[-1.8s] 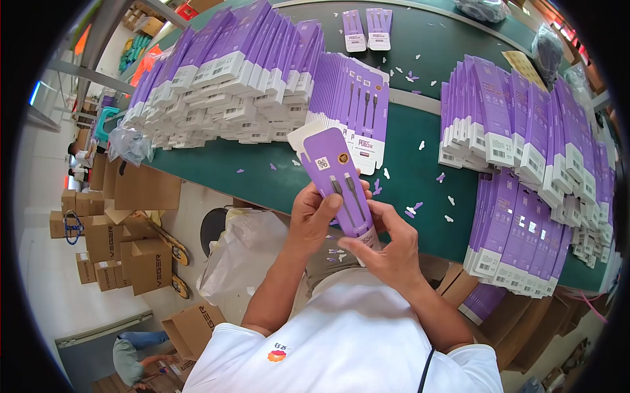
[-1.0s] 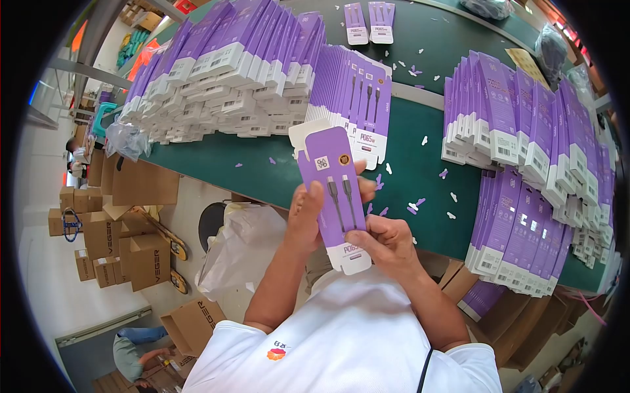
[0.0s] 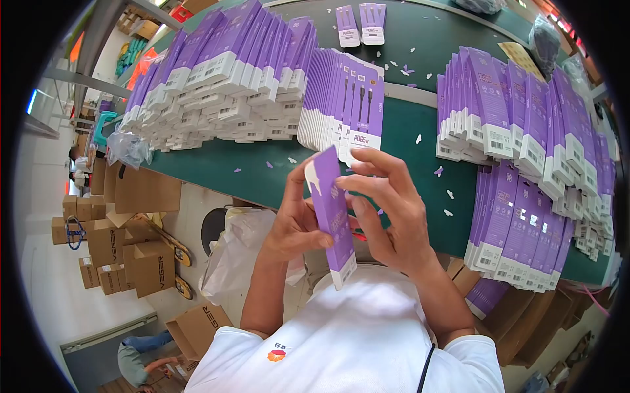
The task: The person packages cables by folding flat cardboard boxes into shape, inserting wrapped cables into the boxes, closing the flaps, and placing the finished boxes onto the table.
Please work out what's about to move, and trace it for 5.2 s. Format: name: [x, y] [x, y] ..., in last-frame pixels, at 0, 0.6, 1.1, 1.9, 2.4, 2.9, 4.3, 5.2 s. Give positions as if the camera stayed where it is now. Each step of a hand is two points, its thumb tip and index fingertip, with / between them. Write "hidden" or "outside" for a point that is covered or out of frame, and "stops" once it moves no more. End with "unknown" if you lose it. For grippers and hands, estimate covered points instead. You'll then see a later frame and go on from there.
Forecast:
purple and white cable box: [333, 216] [340, 223] [341, 202] [351, 239] [359, 241] [357, 250] [352, 252] [373, 222]
left hand: [336, 237]/[310, 154] [348, 250]/[327, 159] [356, 228]/[322, 159] [343, 233]/[344, 198] [350, 245]/[356, 224] [349, 250]/[356, 231] [343, 247]/[352, 226] [361, 237]/[369, 217]
right hand: [361, 198]/[347, 183] [372, 193]/[352, 180] [351, 210]/[363, 180] [363, 225]/[372, 203] [390, 211]/[385, 193] [384, 223]/[375, 221] [388, 232]/[380, 219] [387, 212]/[388, 205]

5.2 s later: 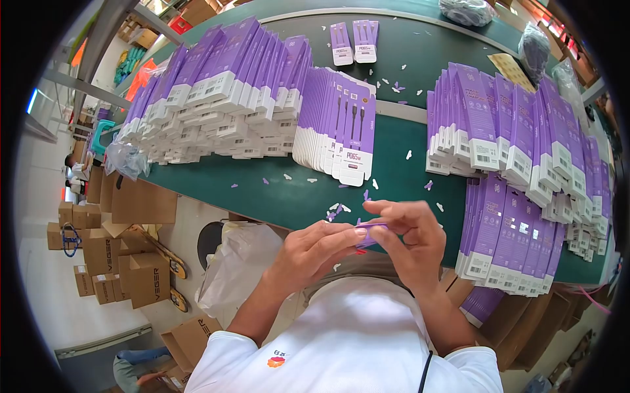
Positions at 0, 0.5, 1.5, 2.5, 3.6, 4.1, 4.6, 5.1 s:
purple and white cable box: [364, 236] [355, 237] [364, 134] [354, 48] stops
purple and white cable box: [357, 130] [357, 130] [357, 130] [326, 183] [312, 214] [313, 217] [328, 237] [334, 226]
left hand: [353, 250]/[360, 231] [350, 252]/[349, 229] [289, 199]/[262, 162] [299, 200]/[316, 172] [297, 194]/[317, 196] [309, 216]/[303, 168] [326, 247]/[317, 176] [345, 241]/[322, 182]
right hand: [377, 226]/[378, 220] [366, 233]/[372, 228] [375, 153]/[378, 137] [366, 244]/[359, 226] [337, 245]/[346, 246] [327, 264]/[338, 249] [347, 213]/[337, 195] [335, 232]/[352, 187]

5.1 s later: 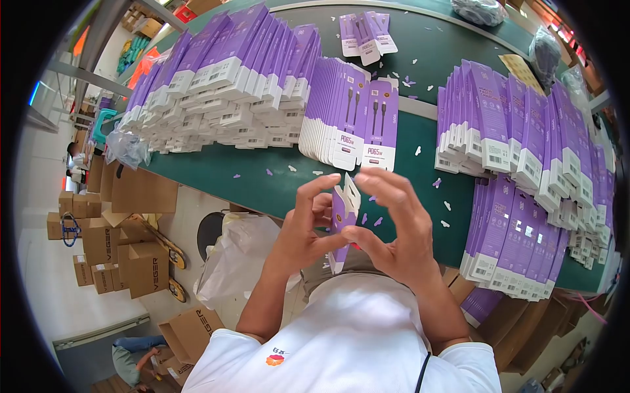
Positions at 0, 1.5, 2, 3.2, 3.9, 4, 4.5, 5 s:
purple and white cable box: [343, 222] [354, 237] [360, 255] [361, 261] [345, 272] [342, 273] [351, 251] [366, 237]
left hand: [352, 238]/[330, 176] [346, 237]/[346, 214] [351, 263]/[353, 244] [349, 269]/[351, 245] [338, 269]/[343, 250] [336, 268]/[343, 248] [346, 249]/[345, 226] [359, 252]/[357, 231]
right hand: [344, 228]/[363, 183] [376, 230]/[383, 221] [380, 236]/[380, 222] [373, 253]/[372, 244] [380, 267]/[369, 263] [382, 278]/[370, 272] [379, 244]/[379, 234] [384, 228]/[380, 216]

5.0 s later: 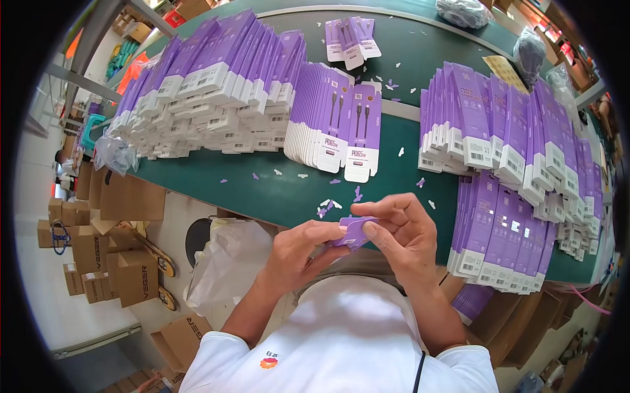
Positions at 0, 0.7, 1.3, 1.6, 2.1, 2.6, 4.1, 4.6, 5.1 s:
purple and white cable box: [350, 236] [350, 239] [354, 240] [351, 238] [345, 237] [352, 242] [337, 235] [342, 237] [327, 208]
left hand: [345, 251]/[342, 230] [346, 247]/[343, 219] [345, 250]/[351, 229] [343, 250]/[343, 226] [345, 252]/[342, 228] [347, 256]/[352, 236] [299, 193]/[317, 186] [306, 198]/[318, 183] [294, 183]/[291, 162]
right hand: [368, 226]/[364, 215] [354, 240]/[366, 219] [364, 227]/[370, 227] [360, 241]/[365, 232] [358, 235]/[368, 230] [358, 232]/[366, 225] [333, 236]/[335, 219] [338, 233]/[340, 222] [351, 230]/[345, 205]

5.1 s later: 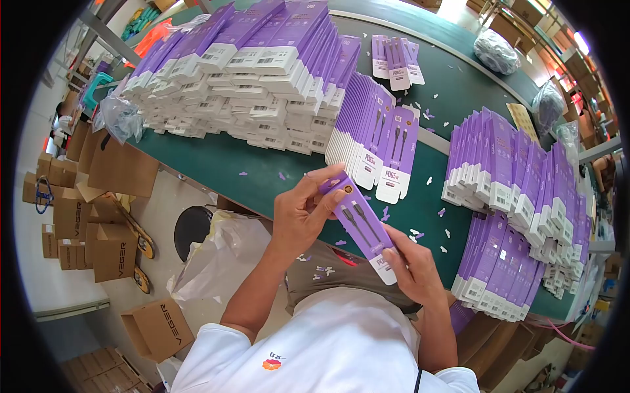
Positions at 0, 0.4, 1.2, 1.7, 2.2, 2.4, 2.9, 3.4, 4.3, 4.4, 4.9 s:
purple and white cable box: [360, 224] [356, 198] [371, 59] stops
purple and white cable box: [399, 151] [399, 151] [405, 171] [368, 207] [356, 218] [361, 222] [359, 234] [358, 237] [356, 231] [362, 229] [383, 241]
left hand: [342, 195]/[339, 172] [314, 179]/[312, 156] [332, 196]/[317, 172] [378, 219]/[386, 166] [384, 221]/[379, 211] [380, 212]/[385, 211] [348, 234]/[391, 202] [363, 259]/[382, 202] [386, 261]/[365, 194] [383, 254]/[368, 195] [372, 275]/[371, 221]
right hand: [386, 250]/[384, 224] [387, 222]/[384, 197] [377, 214]/[401, 180] [434, 252]/[435, 232] [373, 264]/[382, 248] [374, 256]/[379, 251] [373, 267]/[378, 269] [390, 254]/[399, 240] [388, 256]/[414, 215] [383, 251]/[403, 227] [382, 258]/[382, 250]

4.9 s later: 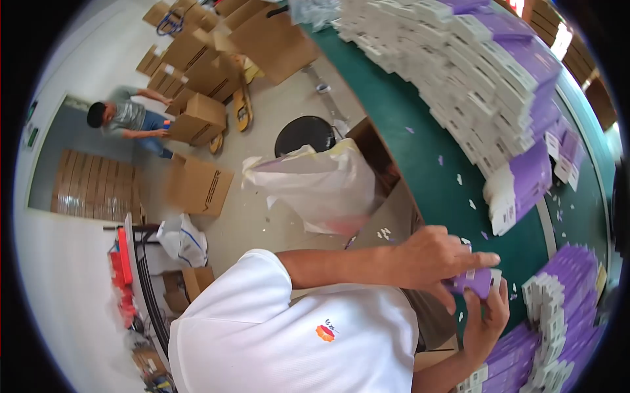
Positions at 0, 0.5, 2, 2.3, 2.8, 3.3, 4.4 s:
purple and white cable box: [472, 280] [437, 289] [462, 298] [457, 301] [459, 313] [448, 312] [455, 281]
left hand: [452, 300]/[495, 259] [450, 297]/[492, 283] [452, 297]/[475, 290] [447, 296]/[470, 294] [440, 310]/[470, 294] [440, 307]/[463, 296] [455, 276]/[470, 264]
right hand: [469, 293]/[475, 287] [463, 310]/[476, 294] [484, 299]/[490, 294] [479, 305]/[483, 297] [474, 316]/[479, 307] [467, 311]/[476, 309] [469, 293]/[477, 287]

